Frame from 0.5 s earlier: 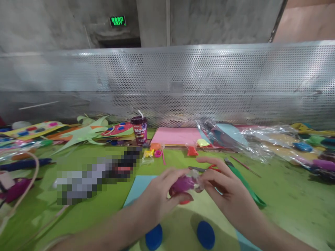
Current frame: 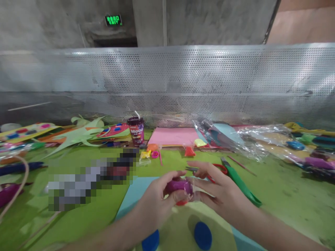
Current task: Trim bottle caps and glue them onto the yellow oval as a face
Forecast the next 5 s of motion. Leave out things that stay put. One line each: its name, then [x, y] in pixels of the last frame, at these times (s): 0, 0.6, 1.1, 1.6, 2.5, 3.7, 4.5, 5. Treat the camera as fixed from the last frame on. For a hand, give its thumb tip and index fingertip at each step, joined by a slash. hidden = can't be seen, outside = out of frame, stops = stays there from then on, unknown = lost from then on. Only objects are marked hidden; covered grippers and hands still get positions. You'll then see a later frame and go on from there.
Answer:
purple clay in clear plastic wrapper: [180, 188] [183, 190] [182, 196] [181, 192] [178, 192] [179, 188] [174, 179] [176, 180]
small piece of purple clay: hidden hidden hidden hidden hidden [209, 184] [198, 170] [206, 183]
left hand: [186, 190]/[185, 173] [190, 188]/[191, 181] [186, 180]/[191, 177] [189, 183]/[187, 174] [193, 189]/[189, 179] [191, 184]/[187, 180] [187, 185]/[181, 173] [187, 185]/[182, 169]
right hand: [196, 187]/[187, 186] [202, 183]/[194, 188] [197, 190]/[188, 192] [197, 188]/[186, 188] [200, 190]/[188, 189] [214, 177]/[206, 178] [200, 176]/[194, 171] [197, 181]/[193, 185]

